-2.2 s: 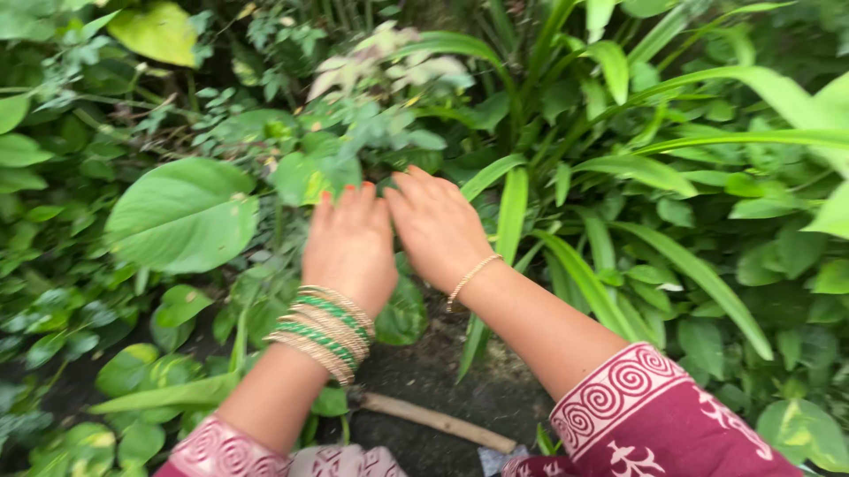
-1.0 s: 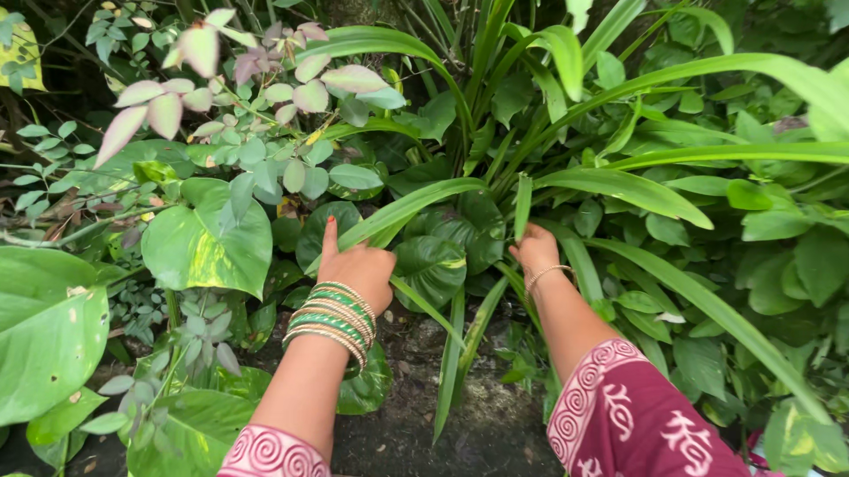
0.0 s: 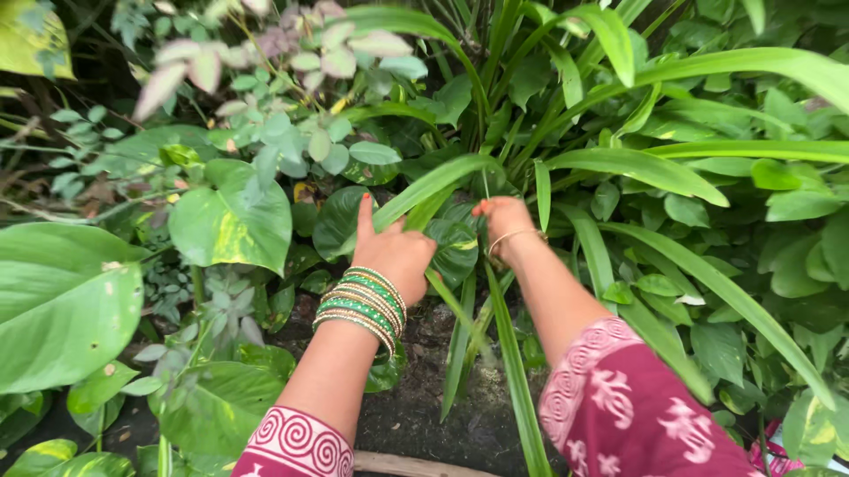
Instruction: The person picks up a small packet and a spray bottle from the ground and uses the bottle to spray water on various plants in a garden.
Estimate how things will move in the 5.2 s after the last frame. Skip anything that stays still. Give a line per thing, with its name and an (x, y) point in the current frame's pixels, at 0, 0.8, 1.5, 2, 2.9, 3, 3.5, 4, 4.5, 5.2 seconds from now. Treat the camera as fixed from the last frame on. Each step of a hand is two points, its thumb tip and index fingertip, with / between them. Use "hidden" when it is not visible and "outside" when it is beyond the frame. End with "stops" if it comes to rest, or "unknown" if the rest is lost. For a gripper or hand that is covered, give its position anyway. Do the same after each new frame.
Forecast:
thin green weed stem: (487, 196) (442, 121) (404, 166) (332, 216) (405, 151) (400, 161) (399, 184) (407, 205) (253, 138) (29, 262)
left hand: (418, 271)/(423, 259) (450, 237)/(449, 222) (337, 196)/(334, 183) (343, 210)/(342, 205) (339, 218)/(318, 198) (319, 218)/(296, 201) (327, 208)/(307, 190) (410, 219)/(402, 174) (166, 199)/(170, 184) (83, 240)/(123, 230)
right hand: (485, 204)/(477, 214) (439, 31)/(410, 45) (429, 168)/(430, 188) (400, 161)/(436, 127) (452, 161)/(448, 183) (449, 174)/(443, 199) (452, 198)/(437, 221) (432, 215)/(428, 209) (383, 147)/(372, 162) (145, 304)/(169, 296)

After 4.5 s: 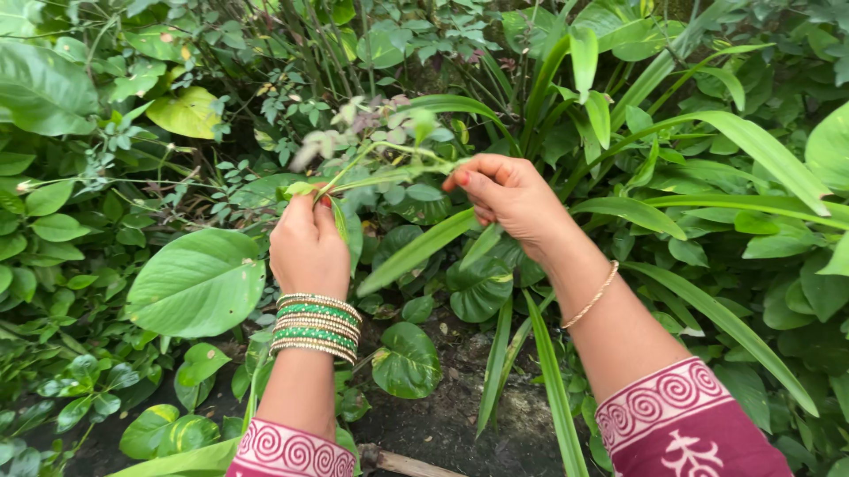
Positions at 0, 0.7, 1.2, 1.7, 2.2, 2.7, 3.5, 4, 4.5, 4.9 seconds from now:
thin green weed stem: (378, 166) (243, 232) (150, 250) (41, 300) (37, 373) (86, 389) outside outside hidden hidden
left hand: (323, 200)/(324, 192) (273, 221)/(292, 219) (187, 234)/(189, 234) (74, 327)/(90, 310) (53, 396)/(55, 386) (78, 383)/(103, 378) outside outside outside (123, 407)/(136, 391)
right hand: (458, 175)/(449, 185) (298, 266)/(307, 266) (250, 294)/(255, 273) (60, 348)/(77, 328) (52, 456)/(84, 379) (94, 436)/(100, 403) outside outside outside/(4, 476) (149, 430)/(146, 380)

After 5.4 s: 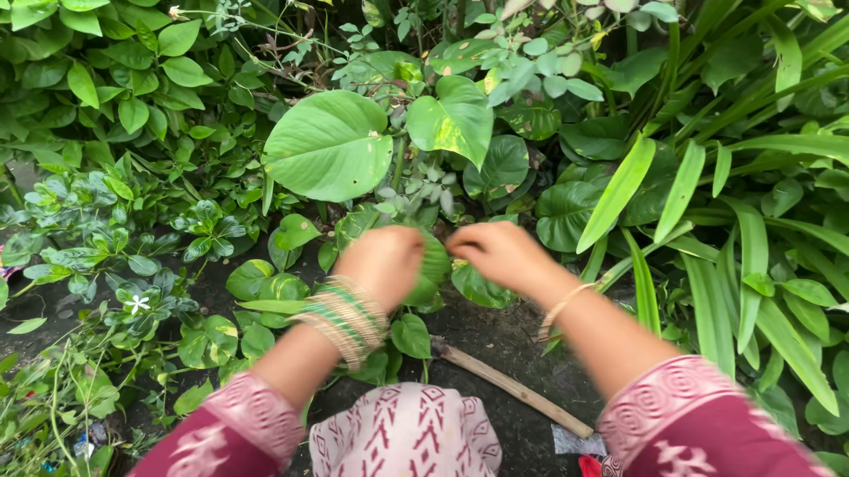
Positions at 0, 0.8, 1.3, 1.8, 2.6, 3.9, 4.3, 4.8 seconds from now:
left hand: (415, 252)/(416, 251) (568, 249)/(545, 211) (488, 254)/(495, 228) (526, 247)/(539, 222) (545, 222)/(559, 194) (551, 186)/(551, 152) (614, 194)/(608, 153) (647, 192)/(632, 159)
right hand: (457, 254)/(451, 248) (605, 251)/(593, 222) (626, 174)/(613, 133) (739, 249)/(750, 215) (684, 212)/(688, 178) (612, 142)/(618, 108) (731, 204)/(751, 179) (731, 209)/(741, 200)

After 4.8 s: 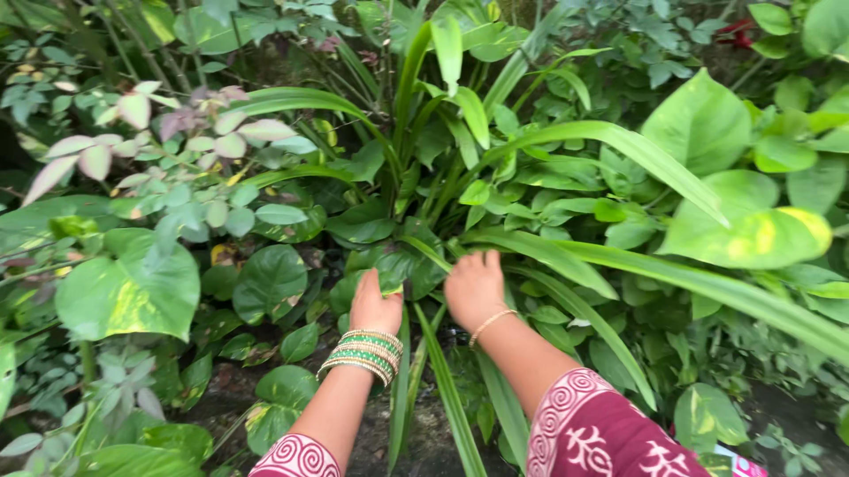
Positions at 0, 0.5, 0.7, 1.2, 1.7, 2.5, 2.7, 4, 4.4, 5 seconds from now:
left hand: (395, 293)/(371, 267) (422, 272)/(411, 248) (434, 275)/(424, 248) (481, 324)/(480, 285) (540, 369)/(549, 315) (643, 414)/(636, 379) (618, 411)/(615, 381) (498, 354)/(480, 342) (500, 355)/(483, 349) (604, 376)/(602, 357)
right hand: (461, 284)/(466, 273) (467, 258)/(470, 226) (502, 261)/(504, 237) (506, 292)/(527, 254) (549, 362)/(568, 307) (661, 457)/(661, 423) (658, 453)/(651, 431) (541, 348)/(545, 335) (517, 327)/(510, 300) (598, 363)/(597, 355)

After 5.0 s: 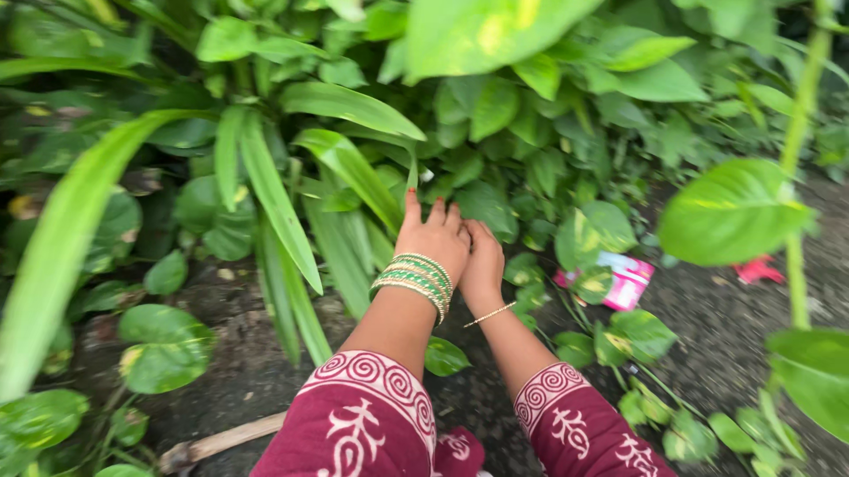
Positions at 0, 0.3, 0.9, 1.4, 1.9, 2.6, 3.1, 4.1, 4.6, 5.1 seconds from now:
pink plastic packet: (620, 281) (620, 281) (608, 257) (577, 236) (539, 238) (518, 241) (518, 248) (462, 221) (408, 213) (408, 218)
left hand: (458, 246)/(459, 224) (519, 280)/(521, 268) (510, 286)/(516, 269) (517, 278)/(515, 275) (509, 266)/(508, 249) (488, 283)/(495, 269) (482, 287)/(490, 271) (438, 252)/(436, 239) (407, 265)/(407, 256) (395, 269)/(398, 262)
right hand: (461, 230)/(460, 222) (525, 255)/(536, 244) (626, 258)/(619, 257) (613, 231)/(579, 222) (557, 296)/(550, 280) (559, 317)/(554, 310) (563, 315)/(565, 308) (512, 285)/(513, 283) (440, 287)/(443, 276) (451, 290)/(451, 285)

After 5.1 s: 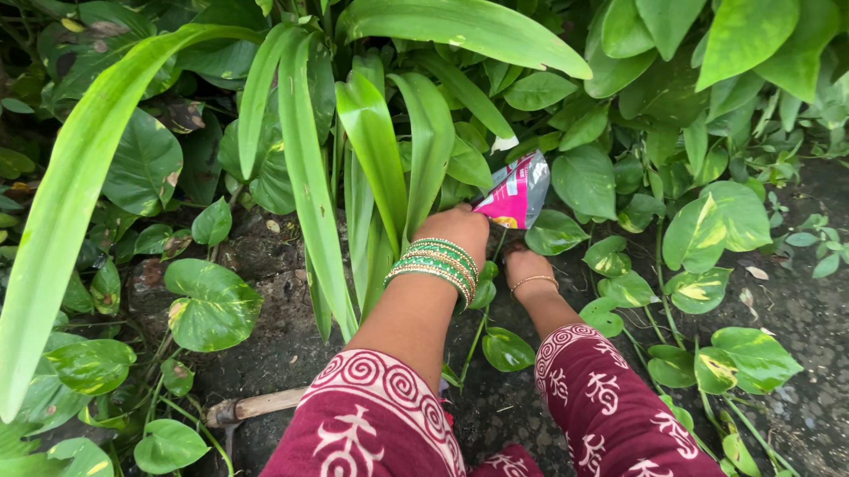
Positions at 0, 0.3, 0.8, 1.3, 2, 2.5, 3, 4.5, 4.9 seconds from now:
pink plastic packet: (515, 192) (510, 189) (528, 113) outside hidden hidden hidden hidden hidden
small blue wrapper scrap: hidden (510, 254) (523, 170) outside hidden outside hidden hidden hidden
left hand: (465, 244)/(469, 234) (465, 242)/(466, 231) (507, 178)/(498, 173) outside unknown
right hand: (513, 262)/(513, 257) (503, 256)/(514, 246) (505, 177)/(505, 162) outside unknown

